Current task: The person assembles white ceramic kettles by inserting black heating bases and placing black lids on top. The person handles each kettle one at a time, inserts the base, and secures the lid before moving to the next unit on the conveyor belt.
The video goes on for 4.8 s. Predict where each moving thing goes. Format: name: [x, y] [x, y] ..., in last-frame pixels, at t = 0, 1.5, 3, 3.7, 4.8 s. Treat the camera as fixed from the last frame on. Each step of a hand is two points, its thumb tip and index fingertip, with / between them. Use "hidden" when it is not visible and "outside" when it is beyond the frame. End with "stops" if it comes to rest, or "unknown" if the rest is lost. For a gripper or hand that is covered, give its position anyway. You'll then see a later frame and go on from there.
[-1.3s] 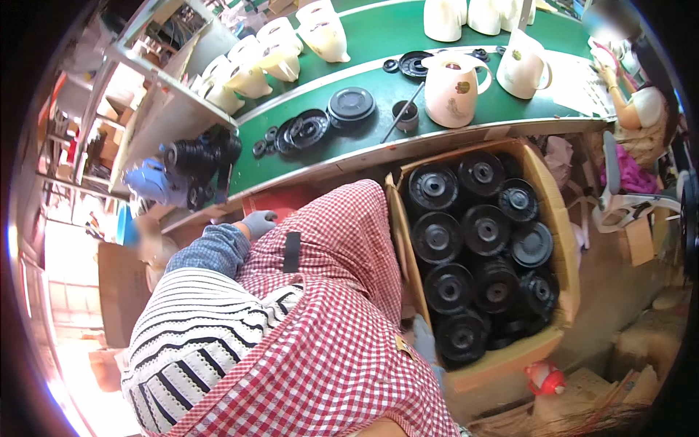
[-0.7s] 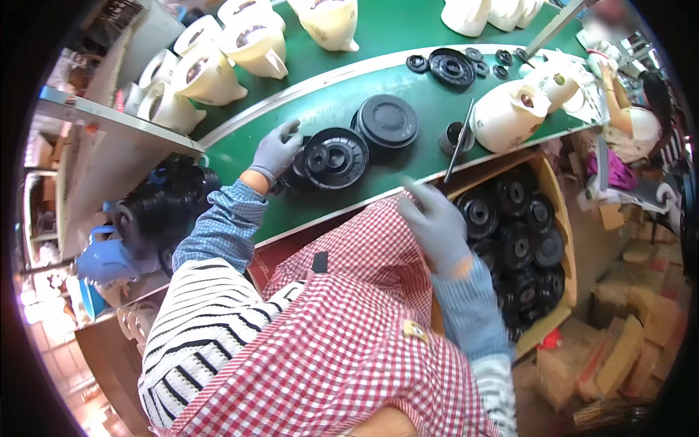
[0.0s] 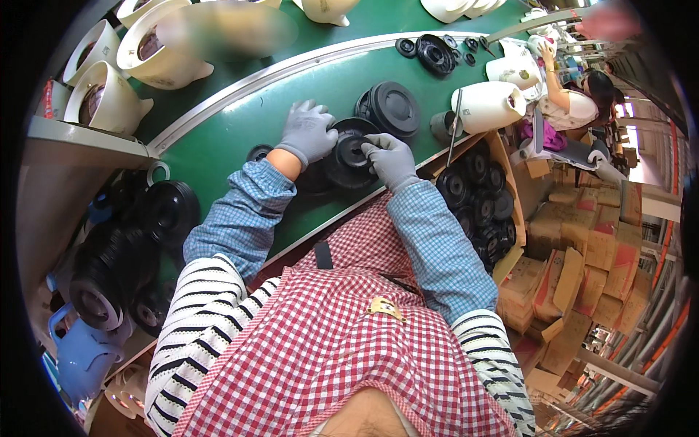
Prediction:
black round kettle base: [352, 152] [370, 262] [363, 254] stops
left hand: [336, 132]/[330, 120] [360, 266]/[360, 244] [371, 248]/[368, 224] [339, 264]/[363, 244] [359, 228]/[365, 230]
right hand: [361, 145]/[363, 141] [381, 272]/[393, 270] [375, 273]/[380, 259] [375, 275]/[372, 263] [372, 288]/[367, 261]

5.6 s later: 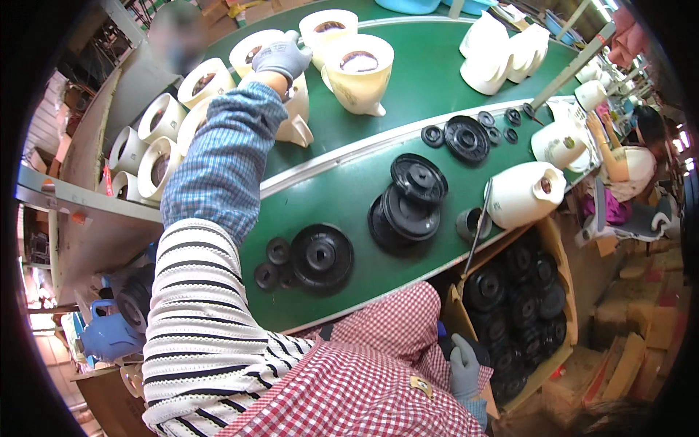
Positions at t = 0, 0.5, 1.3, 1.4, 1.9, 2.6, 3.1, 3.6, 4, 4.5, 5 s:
bunch of white kettles: [330, 72] [333, 67] [323, 82] [295, 92] hidden outside [185, 422] [185, 421] [175, 423] hidden hidden
white kettle with floral print: [257, 55] [257, 55] [257, 55] [257, 55] [257, 55] [257, 55] [257, 55] [257, 55] [257, 55] [257, 55] [274, 58]
left hand: [310, 48]/[297, 42] [325, 42]/[313, 37] [297, 67]/[304, 54] [252, 77]/[263, 57] unknown
right hand: [452, 350]/[453, 339] [439, 347]/[434, 336] [447, 327]/[448, 315] [454, 319]/[454, 309] [437, 312]/[445, 309] [457, 312]/[462, 309] [488, 291]/[489, 288] [448, 273]/[445, 264] [450, 265]/[449, 253] [467, 319]/[470, 304] [468, 343]/[471, 334]

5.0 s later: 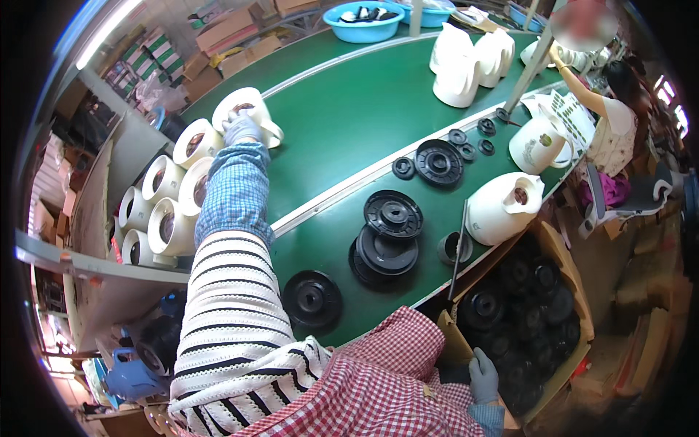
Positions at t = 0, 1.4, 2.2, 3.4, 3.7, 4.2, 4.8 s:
black round kettle base: [393, 215] [393, 215] [403, 210] outside outside [455, 431] [461, 427]
white kettle with floral print: [245, 116] [360, 352] [290, 291] [381, 354] [402, 372] [407, 402] [405, 398]
left hand: [251, 126]/[243, 114] [354, 332]/[379, 329] [306, 292]/[331, 289] [365, 329]/[399, 335] [389, 337]/[421, 346] [399, 343]/[430, 357] [358, 317]/[400, 335]
right hand: [473, 360]/[477, 351] [401, 365]/[400, 322] [419, 217]/[431, 221] outside/[483, 398] outside/[494, 415] outside/[476, 404] outside/[488, 385]

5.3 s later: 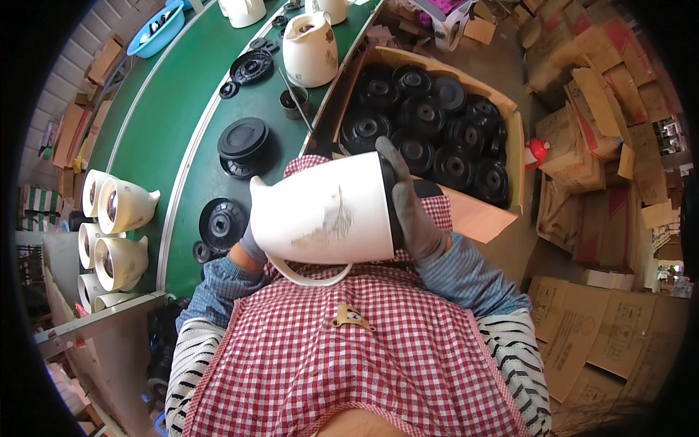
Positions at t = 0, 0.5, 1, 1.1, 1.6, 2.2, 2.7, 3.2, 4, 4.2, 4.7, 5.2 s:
black round kettle base: [391, 205] [402, 188] [402, 195] [409, 191] hidden hidden hidden hidden hidden hidden hidden [384, 148]
white kettle with floral print: [324, 210] [330, 190] [331, 196] [342, 194] [353, 218] [371, 222] [368, 225] [369, 240] [380, 238] [381, 234] [392, 244] [381, 203]
left hand: [267, 176]/[315, 179] [261, 160]/[297, 163] [253, 160]/[303, 160] [255, 155]/[308, 156] [329, 200]/[330, 175] [366, 271]/[378, 230] [364, 267]/[375, 240] [330, 273]/[328, 232] [377, 277]/[375, 246] [376, 271]/[376, 250] [306, 211]/[322, 245] [335, 223]/[339, 196]
right hand: [389, 200]/[376, 150] [398, 200]/[378, 144] [389, 263]/[394, 150] [408, 248]/[403, 141] [404, 202]/[386, 162] [394, 274]/[388, 230] [382, 262]/[379, 234] [393, 273]/[390, 195] [395, 264]/[392, 243] [394, 267]/[393, 250] [398, 270]/[404, 217] [429, 226]/[451, 159]

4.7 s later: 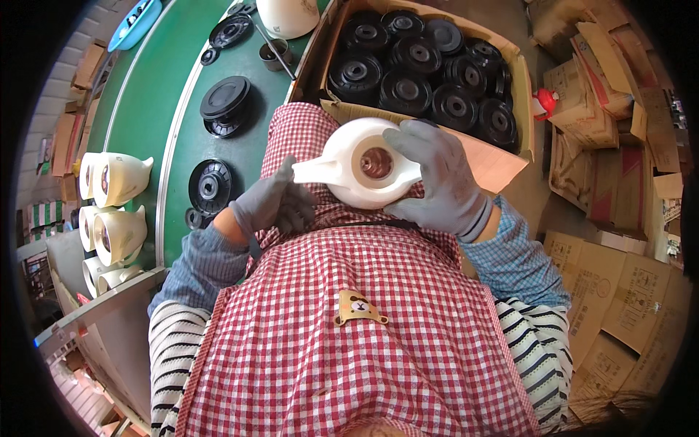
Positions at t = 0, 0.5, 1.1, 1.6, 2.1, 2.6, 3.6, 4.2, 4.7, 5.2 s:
black round kettle base: hidden [363, 76] [378, 147] [369, 156] [364, 153] [383, 141] hidden hidden hidden hidden
white kettle with floral print: [370, 164] [362, 128] [375, 123] [371, 113] [378, 99] [378, 117] [175, 22] [156, 27] stops
white kettle with floral print: [120, 178] [120, 178] [120, 178] [120, 178] [120, 178] [120, 178] [120, 178] [123, 163] [142, 133] [242, 87]
left hand: [289, 152]/[311, 188] [321, 163]/[324, 134] [389, 135]/[411, 129] [397, 126]/[407, 128] [386, 140]/[401, 132] [351, 118]/[357, 123] [187, 27]/[176, 34] [139, 143]/[121, 142] [141, 164]/[126, 158] [218, 161]/[213, 139]
right hand: [391, 207]/[387, 139] [417, 147]/[434, 71] [389, 186]/[356, 130] [386, 182]/[353, 133] [385, 187]/[345, 146] [379, 120]/[371, 94] [393, 130]/[390, 115] [370, 135]/[364, 120] [221, 105]/[225, 72] [268, 47]/[257, 46]

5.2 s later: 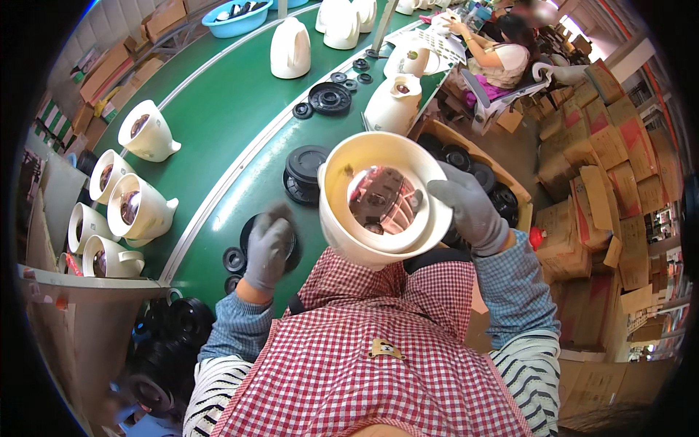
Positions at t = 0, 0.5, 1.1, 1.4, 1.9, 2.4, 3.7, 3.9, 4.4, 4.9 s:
black round kettle base: [309, 164] [309, 164] [306, 168] [323, 157] [390, 240] [427, 271] [459, 262] [467, 278] [471, 250] hidden
white kettle with floral print: [383, 200] [288, 255] [264, 259] [280, 241] [330, 253] [363, 274] [391, 257] [399, 267] [406, 249] [417, 260]
left hand: [297, 235]/[297, 210] [287, 250]/[295, 230] [257, 243]/[263, 225] [262, 234]/[269, 216] [336, 251]/[349, 233] [361, 265]/[373, 245] [358, 241]/[366, 211] [361, 235]/[367, 206] [362, 222]/[362, 197] [383, 238]/[383, 209]
right hand: [427, 186]/[401, 167] [328, 237]/[308, 214] [292, 182]/[308, 142] [320, 161]/[324, 130] [402, 291]/[390, 197] [422, 323]/[420, 241] [467, 284]/[452, 222] [465, 295]/[469, 229] [483, 271]/[460, 217] [452, 267]/[461, 232]

